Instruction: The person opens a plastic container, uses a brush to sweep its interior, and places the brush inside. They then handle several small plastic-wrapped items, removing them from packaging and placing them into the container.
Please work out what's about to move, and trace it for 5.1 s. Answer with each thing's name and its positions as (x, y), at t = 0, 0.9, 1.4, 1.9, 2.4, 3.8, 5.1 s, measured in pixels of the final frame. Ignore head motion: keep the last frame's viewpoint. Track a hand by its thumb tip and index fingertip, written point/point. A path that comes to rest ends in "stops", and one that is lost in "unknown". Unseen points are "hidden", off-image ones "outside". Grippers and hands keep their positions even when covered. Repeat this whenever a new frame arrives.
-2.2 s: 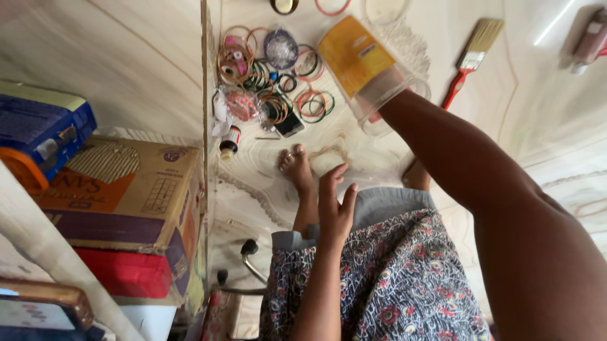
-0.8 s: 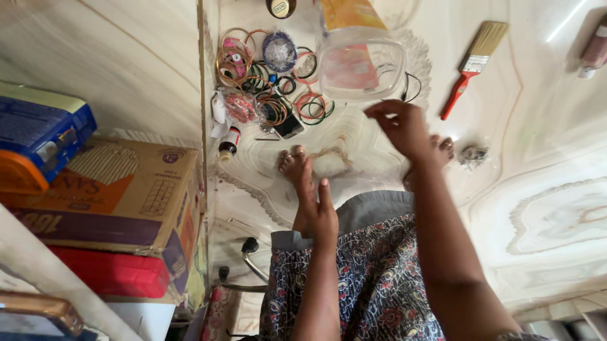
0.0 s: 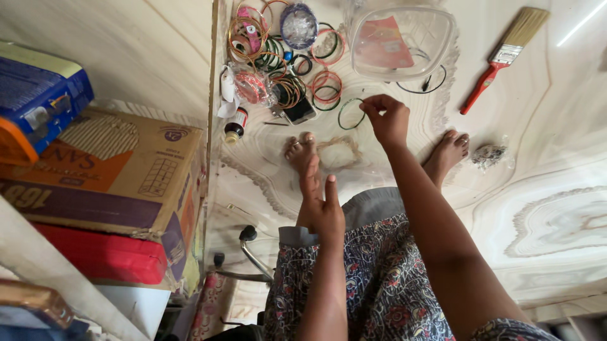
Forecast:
thin green bangle: (352, 114) (389, 43) (389, 43) hidden hidden hidden hidden
red bangles in plastic wrap: (251, 86) (251, 86) (284, 71) (399, 199) (421, 218) (433, 230) (424, 239)
left hand: (332, 176)/(315, 158) (318, 176)/(298, 162) (321, 177)/(302, 166) (359, 185)/(361, 173) (360, 194)/(358, 176) (371, 206)/(358, 173) (347, 194)/(370, 191)
right hand: (362, 104)/(366, 101) (285, 90)/(301, 67) (294, 86)/(304, 70) (398, 206)/(395, 205) (416, 213)/(406, 203) (386, 226)/(387, 212) (392, 221)/(381, 211)

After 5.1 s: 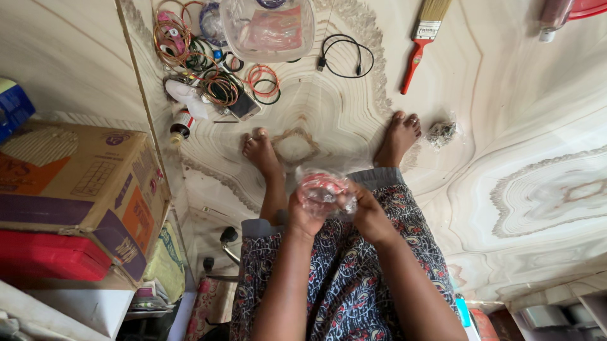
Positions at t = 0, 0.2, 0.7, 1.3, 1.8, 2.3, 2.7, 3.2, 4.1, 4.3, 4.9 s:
red bangles in plastic wrap: (323, 190) (322, 180) (313, 182) (308, 181) (308, 178) (328, 187) (334, 185) (329, 178) (331, 185) (341, 186) (341, 192)
left hand: (299, 176)/(323, 172) (284, 184)/(312, 167) (307, 178)/(317, 171) (302, 178)/(313, 175) (302, 181)/(300, 170) (335, 197)/(321, 169) (325, 189)/(318, 177) (325, 187)/(321, 168) (333, 200)/(324, 181) (327, 193)/(326, 187) (332, 196)/(328, 191)
right hand: (340, 197)/(330, 188) (326, 199)/(326, 184) (332, 198)/(337, 195) (331, 195)/(338, 194) (328, 211)/(364, 164) (349, 195)/(344, 185) (353, 190)/(356, 176) (342, 194)/(338, 168) (347, 192)/(350, 174) (355, 188)/(358, 184) (356, 191)/(360, 188)

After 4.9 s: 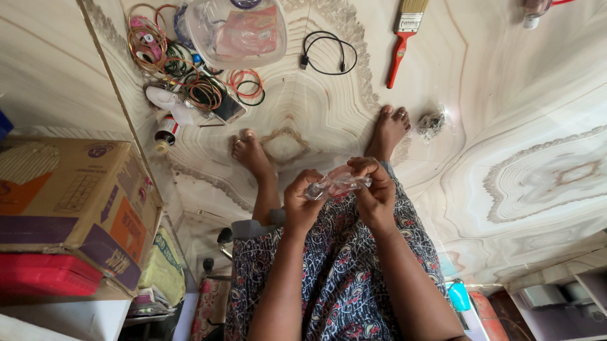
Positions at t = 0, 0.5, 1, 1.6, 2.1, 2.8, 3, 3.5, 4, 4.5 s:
red bangles in plastic wrap: (338, 183) (338, 184) (334, 185) (326, 180) (326, 185) (319, 185) (325, 181) (328, 190) (342, 177) (337, 175)
left hand: (330, 188)/(325, 183) (331, 190)/(322, 184) (333, 193)/(330, 173) (324, 184)/(322, 172) (322, 186)/(322, 179) (286, 181)/(272, 171) (299, 188)/(298, 176) (342, 198)/(326, 182) (332, 187)/(319, 171) (325, 177)/(322, 163)
right hand: (353, 181)/(356, 178) (342, 189)/(348, 168) (340, 191)/(342, 170) (344, 181)/(342, 169) (343, 178)/(345, 171) (339, 196)/(330, 181) (342, 193)/(334, 179) (341, 194)/(333, 176) (346, 180)/(352, 165) (345, 176)/(349, 161)

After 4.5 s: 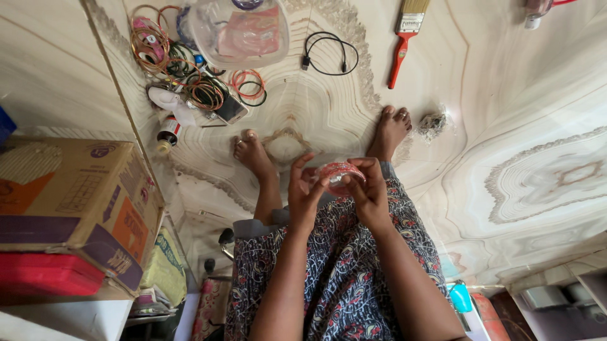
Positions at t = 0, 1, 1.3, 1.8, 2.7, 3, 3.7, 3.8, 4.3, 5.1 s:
clear plastic jar with yellow label: (239, 31) (239, 31) (239, 31) (279, 15) (308, 14) (275, 7) (320, 11) stops
red bangles in plastic wrap: (340, 177) (331, 154) (295, 29) (297, 50) hidden hidden hidden hidden hidden hidden
blue bangles in plastic wrap: (193, 27) (193, 27) (193, 27) (193, 27) (193, 27) (193, 27) (193, 27) (193, 27) (254, 33) (325, 42)
left hand: (327, 179)/(324, 165) (297, 178)/(298, 147) (292, 168)/(284, 146) (290, 166)/(286, 148) (290, 164)/(288, 147) (292, 165)/(288, 149) (283, 167)/(275, 152) (279, 167)/(270, 153) (278, 169)/(269, 156) (289, 164)/(281, 152)
right hand: (347, 178)/(351, 163) (344, 152)/(347, 134) (312, 28)/(313, 10) (306, 34)/(298, 36) (300, 15)/(289, 13) (331, 27)/(311, 19) (354, 82)/(334, 68) (316, 114)/(303, 100) (268, 52)/(259, 7) (355, 64)/(346, 17)

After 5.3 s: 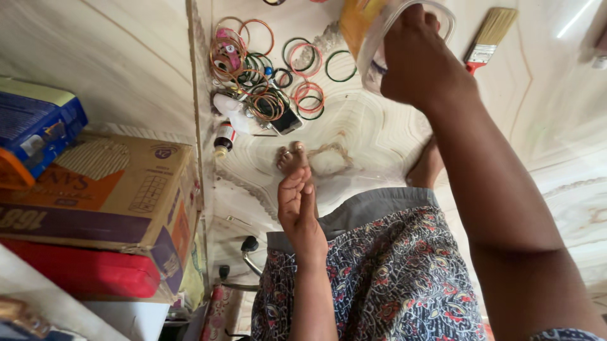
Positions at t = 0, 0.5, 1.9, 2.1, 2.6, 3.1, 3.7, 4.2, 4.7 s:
clear plastic jar with yellow label: (391, 40) (387, 51) (347, 51) stops
blue bangles in plastic wrap: (384, 59) (357, 22) stops
small clear plastic bag: hidden hidden (376, 204) (383, 213) (379, 213) (364, 211) (338, 178) (352, 186) (374, 154)
small crumpled beige and purple packet: hidden hidden (371, 200) (378, 209) (376, 209) (428, 176) (499, 108) stops
left hand: (309, 186)/(303, 172) (307, 190)/(301, 175) (333, 191)/(331, 175) (331, 197)/(331, 174) (333, 196)/(330, 172) (314, 194)/(314, 172) (313, 195)/(304, 176) (308, 193)/(305, 190) (311, 191)/(303, 181)
right hand: (397, 74)/(395, 45) (463, 104)/(450, 85) (374, 212)/(375, 181) (381, 219)/(366, 189) (363, 209)/(358, 195) (435, 177)/(430, 168) (450, 116)/(496, 90) (346, 162)/(341, 150) (380, 145)/(376, 145)

